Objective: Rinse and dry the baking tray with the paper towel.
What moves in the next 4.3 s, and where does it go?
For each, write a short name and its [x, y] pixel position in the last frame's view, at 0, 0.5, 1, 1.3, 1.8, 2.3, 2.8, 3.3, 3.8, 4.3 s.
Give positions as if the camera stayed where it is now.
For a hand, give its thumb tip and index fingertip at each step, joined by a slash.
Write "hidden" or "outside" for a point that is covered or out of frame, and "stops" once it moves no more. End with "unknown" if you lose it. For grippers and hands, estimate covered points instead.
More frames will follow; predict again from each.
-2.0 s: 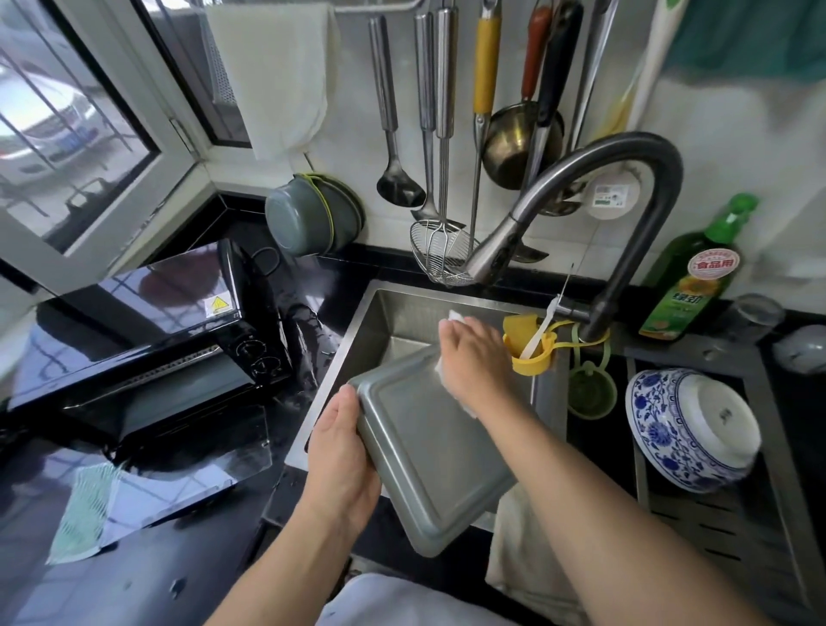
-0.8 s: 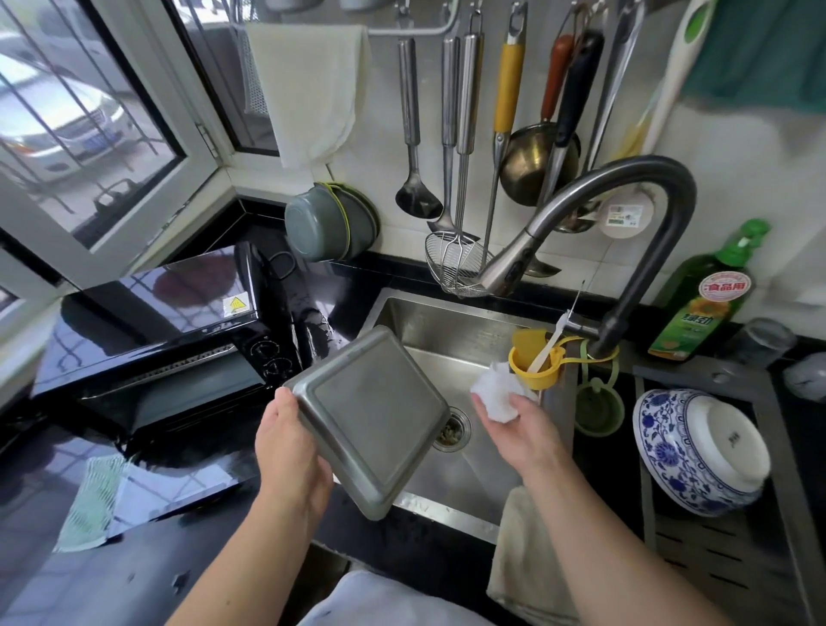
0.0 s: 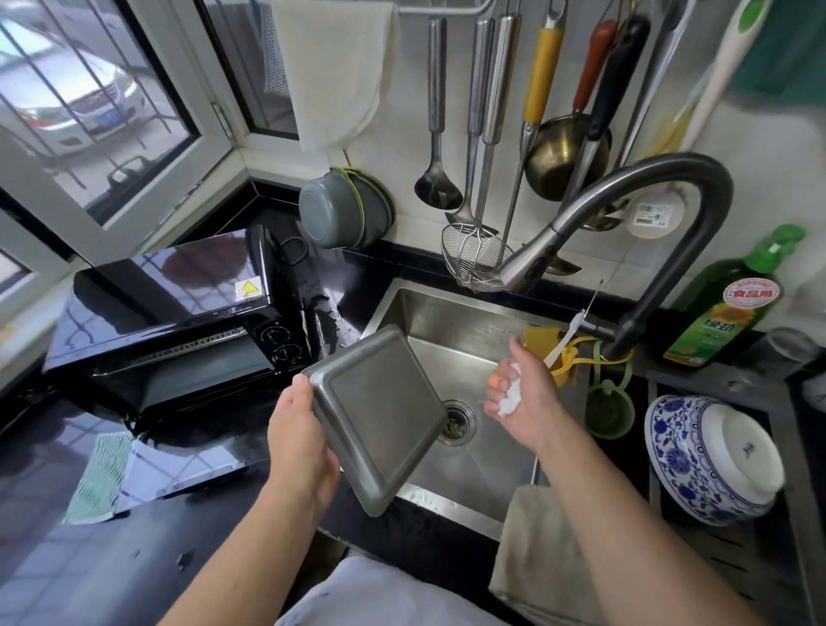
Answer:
gray metal baking tray: [377, 416] [381, 391] [394, 360] [411, 366] [416, 387] [377, 378] [384, 390] [430, 405] [429, 400] [427, 367]
white paper towel: [511, 391] hidden hidden hidden [517, 426] [532, 428] [514, 386] [496, 328] [465, 326] [384, 361]
left hand: [303, 374]/[335, 377] [336, 348]/[349, 379] [371, 369]/[361, 364] [386, 396]/[397, 387] [360, 425]/[359, 394] [340, 420]/[346, 400] [345, 416]/[357, 398] [353, 407]/[379, 387] [370, 404]/[379, 366] [346, 363]/[391, 355]
right hand: [512, 336]/[514, 376] [498, 298]/[503, 335] [505, 268]/[512, 307] [500, 388]/[495, 414] [496, 401]/[507, 407] [522, 401]/[517, 404] [531, 386]/[524, 392] [472, 345]/[483, 342] [456, 378]/[445, 342] [387, 432]/[359, 401]

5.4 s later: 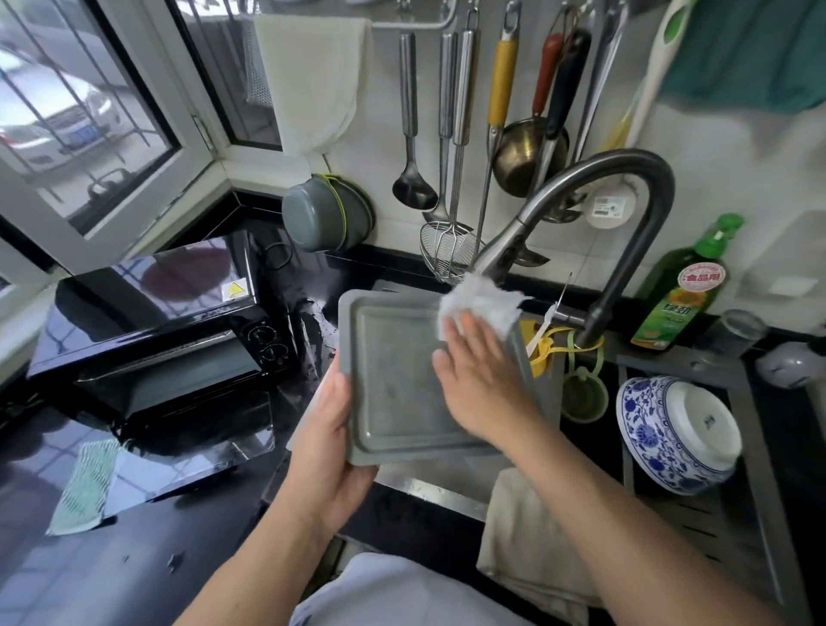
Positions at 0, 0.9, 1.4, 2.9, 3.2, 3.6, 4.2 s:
gray metal baking tray: [426, 377] [414, 359] [432, 359] [463, 410] [483, 408] [471, 367] [436, 379]
white paper towel: [480, 305] [497, 373] [426, 398] [450, 310] [429, 294] [372, 349] [475, 359]
left hand: [355, 366]/[385, 331] [341, 361]/[362, 332] [352, 368]/[401, 361] [409, 431]/[436, 347] [420, 434]/[448, 342] [357, 335]/[421, 341] [363, 367]/[378, 331]
right hand: [441, 350]/[448, 314] [467, 415]/[461, 410] [446, 452]/[414, 423] [454, 315]/[458, 311] [440, 304]/[437, 298] [373, 384]/[369, 382] [489, 389]/[480, 382]

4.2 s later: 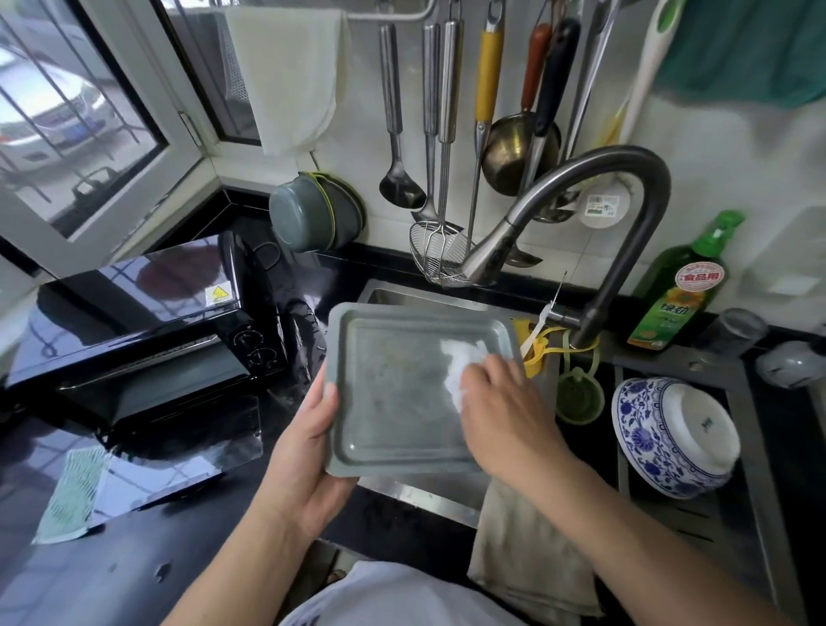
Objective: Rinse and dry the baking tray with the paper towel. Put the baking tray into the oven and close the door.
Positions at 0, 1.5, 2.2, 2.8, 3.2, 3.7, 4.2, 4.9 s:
gray metal baking tray: [419, 390] [397, 370] [291, 434] [142, 512] [178, 465] [178, 415] stops
white paper towel: [462, 367] [365, 429] [346, 433] [216, 565] [220, 522] [208, 470] [207, 464] [204, 461]
left hand: [343, 379]/[359, 341] [328, 395]/[330, 358] [203, 460]/[204, 423] outside/[15, 530] [61, 520]/[80, 501] [70, 480]/[80, 458] [80, 473]/[91, 449] [79, 470]/[95, 448]
right hand: [477, 397]/[467, 390] [385, 486]/[355, 452] [381, 451]/[357, 443] [231, 505]/[205, 539] [230, 480]/[219, 494] [218, 435]/[215, 443] [219, 430]/[212, 440] [212, 425]/[208, 434]

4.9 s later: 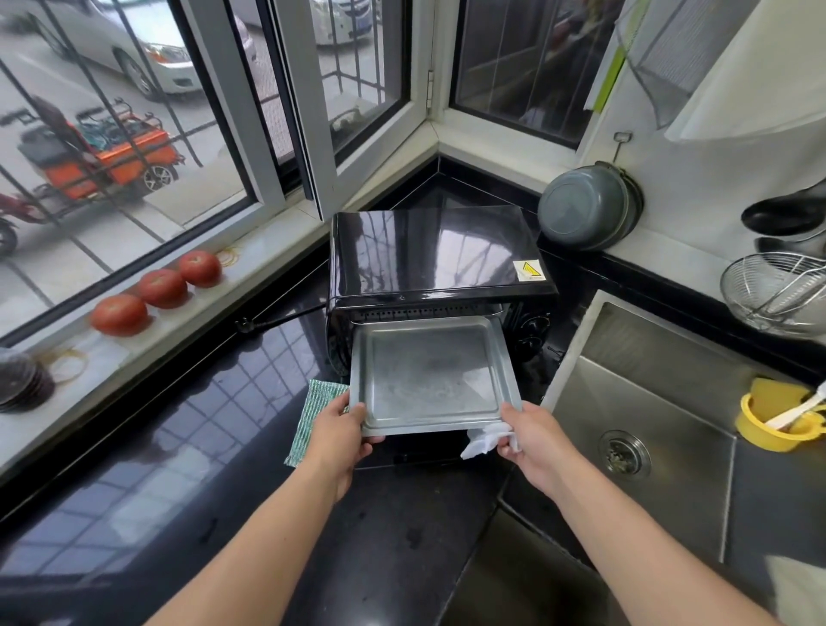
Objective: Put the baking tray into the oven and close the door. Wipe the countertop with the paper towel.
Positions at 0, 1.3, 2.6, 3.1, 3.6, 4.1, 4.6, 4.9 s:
gray metal baking tray: [430, 374] [424, 329] hidden hidden hidden hidden hidden hidden
white paper towel: [488, 441] [566, 414] [446, 363] [473, 353] [337, 361] [508, 351] [476, 404] [495, 418]
black toaster oven: [440, 284] [440, 284] [442, 276] [444, 271] [446, 272] [446, 273] [429, 260] [429, 260]
left hand: [361, 410]/[367, 391] [362, 444]/[357, 443] [410, 320]/[404, 261] [416, 311]/[407, 257] [398, 292]/[404, 257] [395, 289]/[402, 255] [391, 305]/[389, 270] [336, 448]/[333, 412]
right hand: [500, 406]/[494, 414] [576, 444]/[571, 417] [450, 354]/[456, 360] [473, 365]/[480, 351] [347, 352]/[348, 377] [488, 361]/[491, 363] [483, 430]/[471, 423] [517, 451]/[483, 425]

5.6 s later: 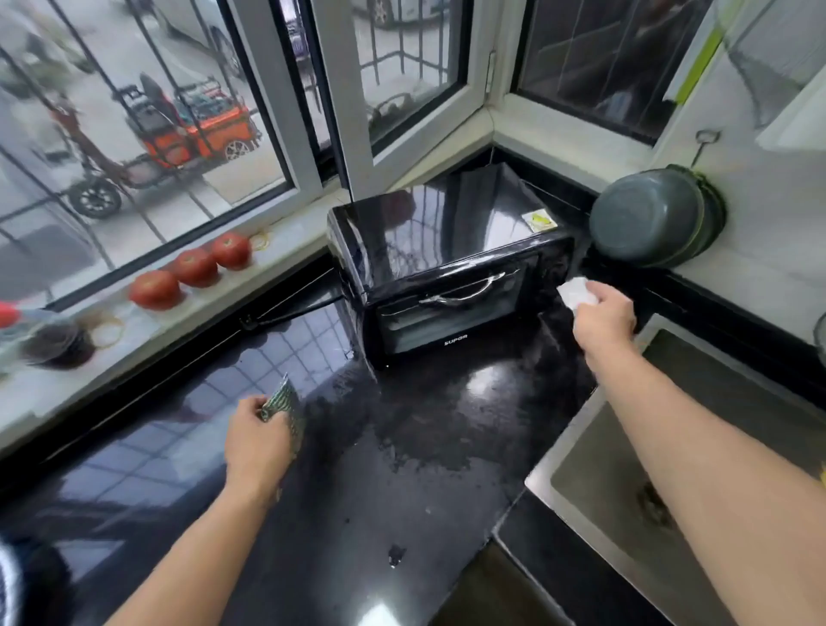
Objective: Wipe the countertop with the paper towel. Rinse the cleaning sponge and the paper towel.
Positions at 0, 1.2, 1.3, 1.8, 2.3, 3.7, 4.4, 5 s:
white paper towel: [576, 293] [411, 396] [348, 492] [597, 272] [626, 295] outside outside [778, 472]
green striped cleaning sponge: [285, 409] [253, 492] [280, 492] [445, 404] [424, 427] [528, 615] [738, 519] [680, 486]
left hand: [278, 416]/[280, 408] [248, 494]/[253, 469] [275, 493]/[277, 470] [426, 406]/[429, 392] [403, 426]/[408, 409] [496, 558]/[516, 541] [677, 495]/[673, 480] [639, 470]/[639, 463]
right hand: [577, 304]/[571, 289] [386, 434]/[387, 400] [335, 559]/[328, 517] [580, 285]/[583, 278] [609, 313]/[607, 300] outside outside [820, 453]/[771, 441]

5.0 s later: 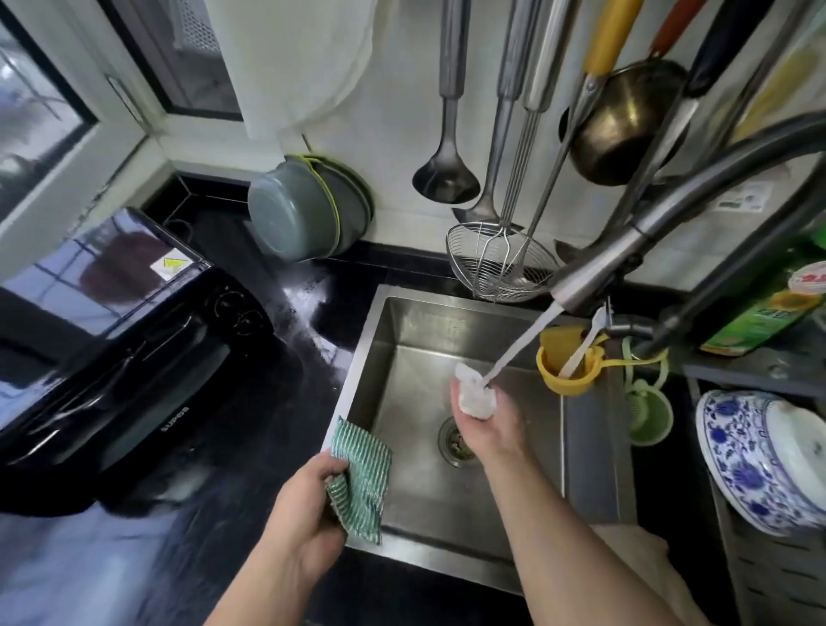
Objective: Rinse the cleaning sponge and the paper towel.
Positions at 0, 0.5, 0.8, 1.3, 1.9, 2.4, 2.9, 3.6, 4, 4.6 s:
white paper towel: [475, 392] [469, 369] [474, 401] [537, 447] [507, 450] [498, 458] stops
green striped cleaning sponge: [360, 479] [357, 460] [398, 422] [471, 396] [444, 423] [450, 424] [444, 420] [436, 415] [446, 426] [445, 417]
left hand: [350, 470]/[366, 454] [351, 453]/[370, 438] [388, 416]/[401, 401] [454, 366]/[484, 378] [435, 411]/[455, 408] [443, 425]/[434, 400] [456, 414]/[459, 419] [425, 401]/[445, 412] [443, 412]/[456, 419] [430, 396]/[465, 404]
right hand: [491, 361]/[465, 367] [479, 350]/[463, 353] [467, 385]/[466, 376] [528, 428]/[529, 422] [497, 429]/[495, 423] [490, 436]/[487, 430] [493, 440]/[490, 433] stops

